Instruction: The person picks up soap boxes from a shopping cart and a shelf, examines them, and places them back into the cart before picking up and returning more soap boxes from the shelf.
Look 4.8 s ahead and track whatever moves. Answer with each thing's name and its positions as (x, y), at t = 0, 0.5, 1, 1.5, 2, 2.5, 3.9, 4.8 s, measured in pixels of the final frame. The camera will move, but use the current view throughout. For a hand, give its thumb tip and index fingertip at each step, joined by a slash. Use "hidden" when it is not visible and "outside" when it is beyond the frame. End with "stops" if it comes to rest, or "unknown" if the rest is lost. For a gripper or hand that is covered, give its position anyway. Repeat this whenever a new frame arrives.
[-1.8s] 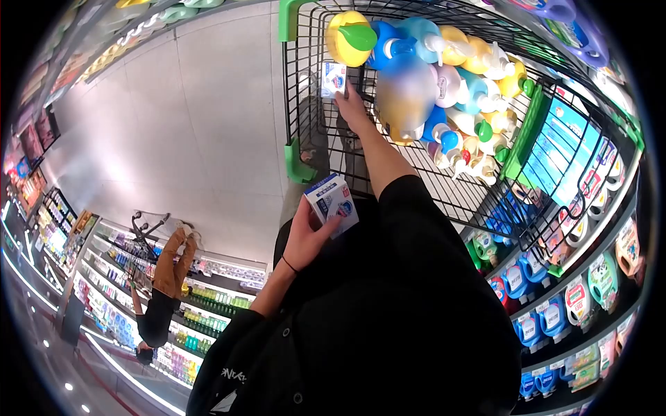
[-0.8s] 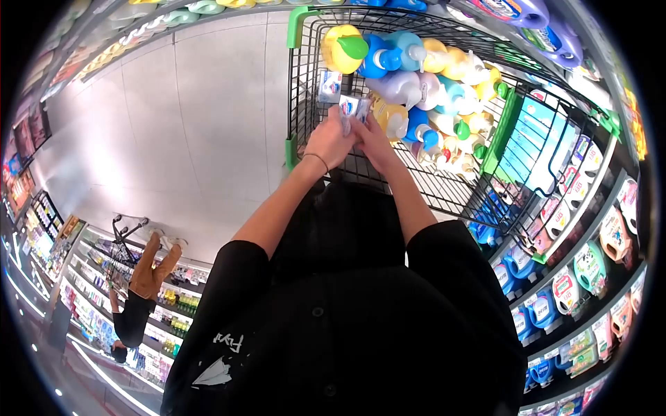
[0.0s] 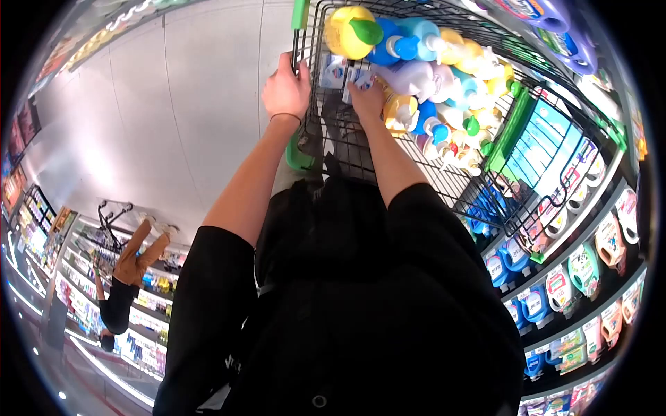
white and blue soap box: (358, 81) (354, 71) (345, 68) (350, 66) (359, 75) stops
left hand: (305, 62)/(295, 58) (301, 67)/(292, 67) (301, 69)/(290, 70) (300, 68)/(290, 69) (304, 68)/(292, 66) (262, 208)/(253, 195) outside (560, 244)/(576, 233)
right hand: (348, 84)/(372, 79) (338, 73)/(366, 68) (319, 77)/(368, 69) (323, 72)/(369, 68) (359, 105)/(371, 93) (432, 250)/(434, 235) outside (589, 267)/(596, 258)

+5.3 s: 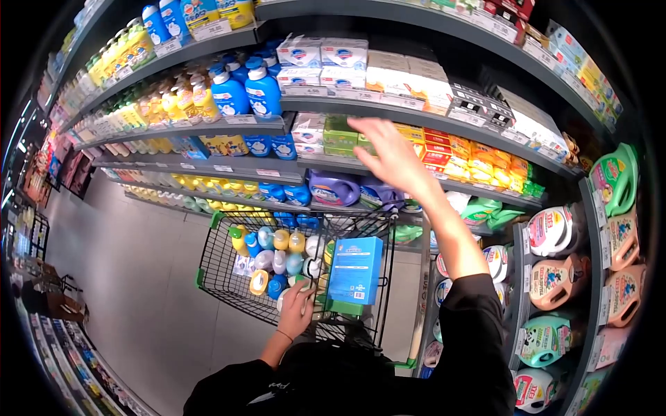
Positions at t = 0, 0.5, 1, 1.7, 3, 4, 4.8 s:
white and blue soap box: hidden hidden hidden (328, 121) (251, 330) (205, 283) (203, 288)
white and blue soap box: hidden hidden hidden (325, 159) (264, 357) (240, 320) (229, 294)
left hand: (310, 303)/(311, 291) (221, 280)/(221, 271) (224, 272)/(225, 265) (226, 269)/(229, 263) (245, 335)/(245, 319) (201, 277)/(210, 271) (202, 282)/(211, 275)
right hand: (359, 150)/(355, 122) (307, 61)/(312, 36) (308, 61)/(320, 41) (324, 149)/(332, 134) (257, 342)/(263, 337) (239, 307)/(248, 301) (228, 281)/(239, 274)

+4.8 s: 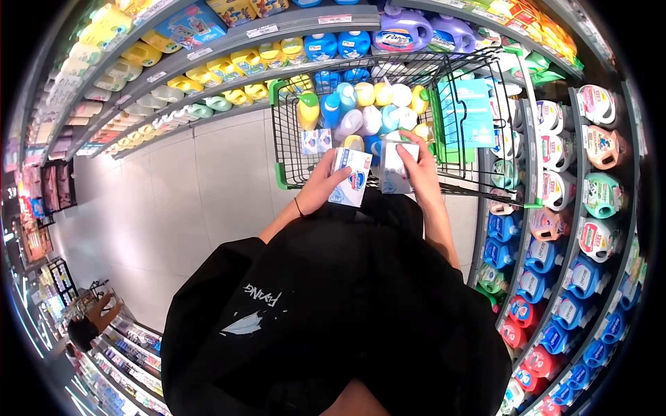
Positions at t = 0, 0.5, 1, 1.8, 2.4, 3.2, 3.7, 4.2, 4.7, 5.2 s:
white and blue soap box: (350, 177) (349, 179) (349, 181) (349, 181) (348, 180) (348, 182) (348, 180) (349, 179) (347, 175) (314, 151)
white and blue soap box: (399, 167) (384, 167) (376, 169) (375, 168) (375, 168) (375, 170) (374, 167) (375, 165) (380, 161) (401, 163)
left hand: (350, 168)/(350, 154) (348, 169)/(348, 155) (350, 169)/(350, 157) (350, 169)/(352, 160) (349, 169)/(352, 162) (348, 172)/(353, 167) (347, 168)/(353, 167) (347, 166)/(352, 166) (342, 164)/(344, 160) (306, 150)/(305, 146)
right hand: (397, 149)/(400, 135) (396, 149)/(385, 139) (385, 150)/(374, 142) (384, 151)/(374, 146) (382, 150)/(371, 147) (381, 153)/(370, 149) (381, 149)/(370, 148) (381, 147)/(370, 146) (393, 142)/(381, 142) (417, 149)/(409, 146)

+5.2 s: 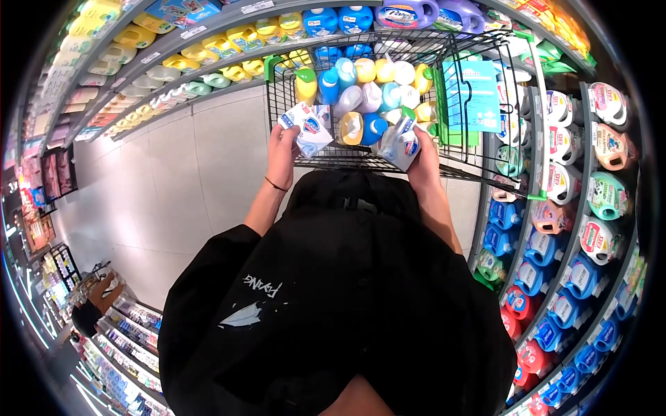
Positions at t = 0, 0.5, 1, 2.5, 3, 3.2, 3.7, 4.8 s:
white and blue soap box: (306, 129) (316, 146) (315, 175) (286, 146) (298, 130) (289, 128) (309, 134) (330, 151)
white and blue soap box: (400, 144) (400, 155) (375, 150) (359, 152) (343, 136) (328, 128) (336, 151) hidden
left hand: (297, 128)/(297, 123) (311, 148)/(302, 140) (311, 179)/(299, 167) (282, 146)/(271, 140) (295, 129)/(282, 122) (287, 128)/(276, 120) (307, 134)/(297, 126) (330, 139)/(334, 141)
right hand: (417, 129)/(409, 125) (414, 147)/(417, 141) (387, 143)/(388, 138) (363, 145)/(368, 150) (348, 138)/(354, 135) (328, 129)/(340, 131) (338, 144)/(342, 154) (353, 152)/(354, 159)

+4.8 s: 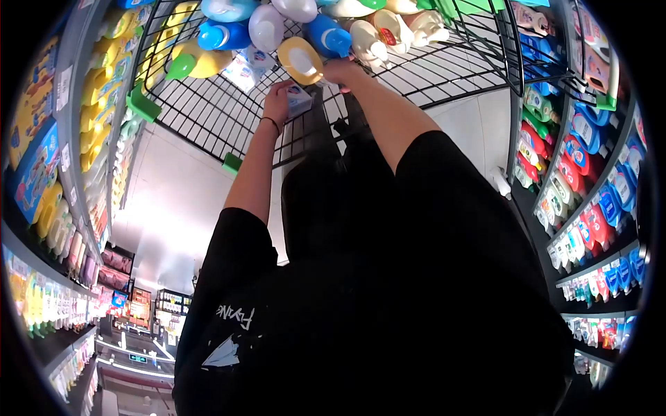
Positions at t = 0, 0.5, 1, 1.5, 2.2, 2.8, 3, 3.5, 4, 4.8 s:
white and blue soap box: (297, 99) (300, 96) (300, 94) (298, 97) (299, 94) (304, 97) (305, 96) (311, 87) (325, 79) (350, 65)
left hand: (284, 87)/(292, 82) (301, 79)/(299, 76) (297, 79)/(301, 77) (298, 83)/(282, 76) (299, 83)/(285, 76) (300, 85)/(305, 86) (301, 83)/(305, 85) (300, 79)/(311, 77) (324, 75)/(315, 78) (356, 78)/(351, 71)
right hand: (324, 72)/(332, 76) (332, 73)/(330, 73) (330, 87)/(339, 71) (327, 76)/(348, 57) (328, 71)/(347, 70) (344, 80)/(347, 78) (365, 85)/(373, 80) (430, 77)/(433, 77) (426, 81)/(430, 70) (425, 83)/(432, 76)

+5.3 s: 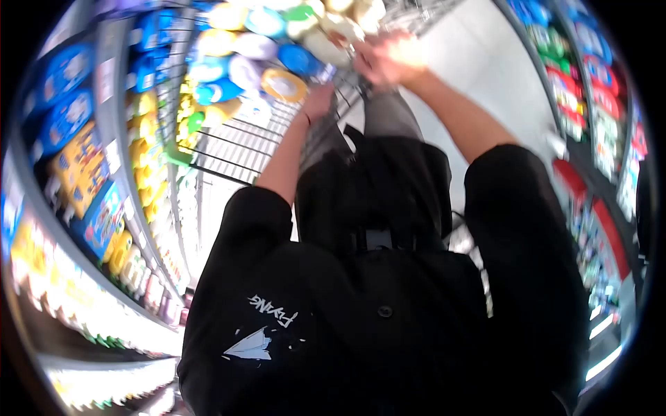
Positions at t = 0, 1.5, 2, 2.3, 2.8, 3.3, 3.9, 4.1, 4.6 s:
left hand: (331, 93)/(331, 88) (328, 104)/(329, 105) (308, 107)/(312, 112) (309, 111)/(313, 114) (314, 105)/(315, 108) (316, 103)/(318, 107) (314, 102)/(316, 105) (315, 102)/(317, 104) (316, 98)/(317, 99)
right hand: (361, 54)/(366, 50) (261, 333)/(223, 226) unknown

